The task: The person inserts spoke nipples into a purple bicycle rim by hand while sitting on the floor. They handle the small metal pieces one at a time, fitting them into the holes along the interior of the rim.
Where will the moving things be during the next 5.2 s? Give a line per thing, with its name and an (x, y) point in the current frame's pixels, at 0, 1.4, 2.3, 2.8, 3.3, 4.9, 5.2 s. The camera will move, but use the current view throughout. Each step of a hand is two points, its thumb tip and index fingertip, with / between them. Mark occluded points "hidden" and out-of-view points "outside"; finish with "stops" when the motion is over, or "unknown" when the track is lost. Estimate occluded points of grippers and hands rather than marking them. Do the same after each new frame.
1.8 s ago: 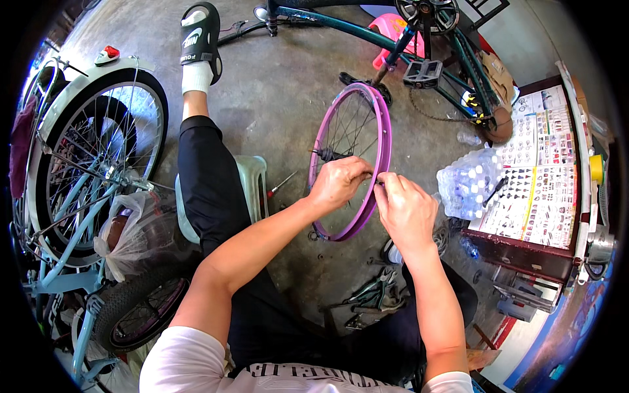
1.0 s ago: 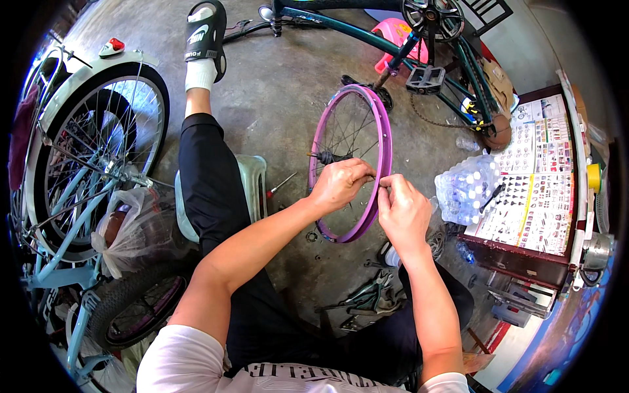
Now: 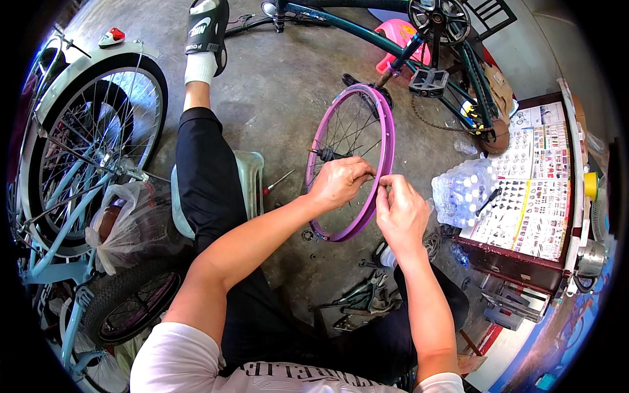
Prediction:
purple bicycle wheel with spokes and hub: (351, 157) (353, 167) (353, 173) stops
left hand: (367, 176)/(370, 171) (361, 178)/(371, 171) (342, 208)/(330, 208) (338, 217)/(341, 210) (362, 172)/(369, 161) (380, 220)/(381, 183) (381, 222)/(384, 182)
right hand: (378, 190)/(386, 184) (381, 181)/(391, 183) (386, 184)/(398, 185) (381, 186)/(392, 187) (374, 191)/(388, 190) (383, 176)/(398, 173) (389, 179)/(400, 170)

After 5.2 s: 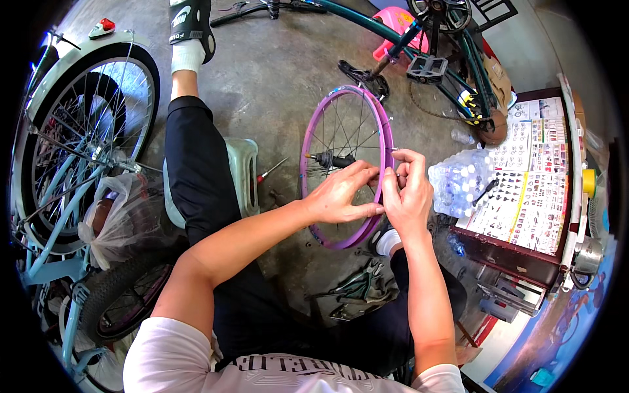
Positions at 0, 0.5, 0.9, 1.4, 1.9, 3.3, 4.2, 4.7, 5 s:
purple bicycle wheel with spokes and hub: (346, 163) (347, 162) (348, 162) (348, 160) (346, 163) (355, 154) (358, 171) (350, 188) (348, 178)
left hand: (377, 210)/(380, 169) (378, 206)/(380, 168) (377, 204)/(379, 166) (376, 202)/(377, 164) (373, 197)/(372, 162) (364, 195)/(359, 167) (360, 205)/(361, 187) (352, 185)/(355, 180) (343, 176)/(348, 174)
right hand: (385, 166)/(397, 157) (386, 166)/(401, 163) (386, 165)/(399, 166) (385, 166)/(397, 160) (430, 155)/(425, 160) (356, 184)/(356, 177) (388, 132)/(388, 133) (393, 134)/(393, 133) (386, 136)/(390, 134)

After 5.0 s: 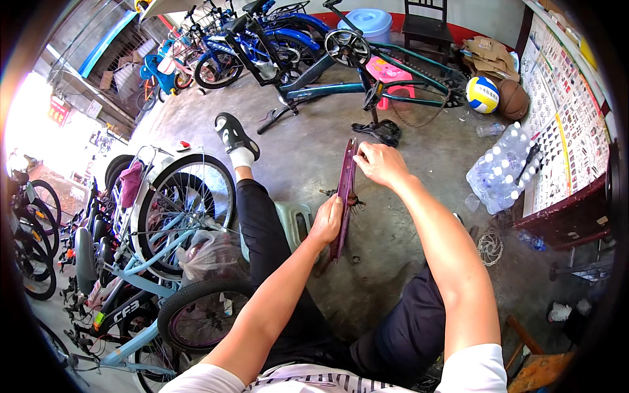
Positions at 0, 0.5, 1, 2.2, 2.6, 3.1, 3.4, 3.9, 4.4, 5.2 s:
right hand: (355, 158)/(363, 156) (347, 165)/(353, 160) (343, 168)/(351, 161) (345, 168)/(348, 161) (342, 169)/(347, 162) (348, 171)/(351, 164) (347, 171)/(352, 164) (345, 169)/(353, 164) (345, 170)/(351, 163) (355, 171)/(359, 164)

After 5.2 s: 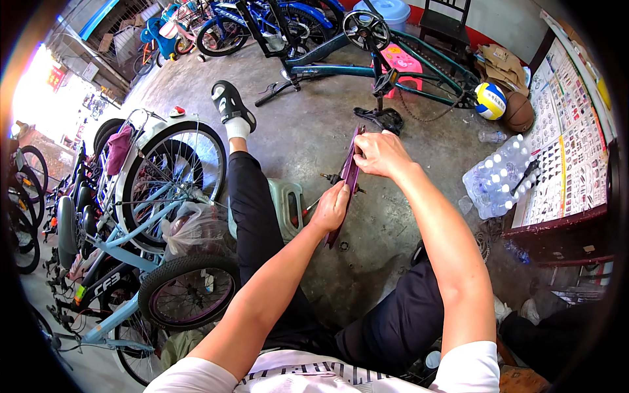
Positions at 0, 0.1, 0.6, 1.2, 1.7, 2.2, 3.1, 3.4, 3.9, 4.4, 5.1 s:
purple bicycle wheel with spokes and hub: (345, 184) (346, 183) (344, 182) (341, 180) (339, 181) (335, 181) (332, 181) (332, 180) (335, 179) (334, 179) (333, 185)
left hand: (346, 188)/(347, 185) (346, 187)/(347, 185) (348, 186)/(353, 185) (347, 186)/(352, 181) (345, 184)/(351, 180) (339, 185)/(344, 180) (336, 183)/(342, 179) (337, 184)/(344, 181) (339, 185)/(344, 179) (339, 184)/(343, 177) (339, 204)/(343, 190)
right hand: (359, 156)/(364, 150) (358, 157)/(363, 150) (359, 154)/(362, 151) (353, 152)/(361, 147) (351, 152)/(356, 148) (347, 153)/(350, 147) (346, 151)/(350, 145) (343, 151)/(351, 148) (347, 152)/(352, 146) (349, 143)/(351, 141) (344, 152)/(352, 146)

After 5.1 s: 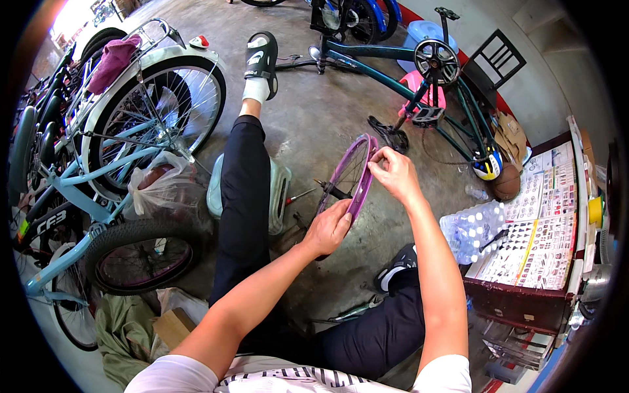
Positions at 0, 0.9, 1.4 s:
purple bicycle wheel with spokes and hub: (346, 194) (342, 203) (350, 209)
left hand: (348, 216)/(353, 202) (363, 190)/(356, 188) (373, 200)/(366, 204)
right hand: (370, 166)/(378, 162) (369, 188)/(376, 184) (389, 189)/(396, 191)

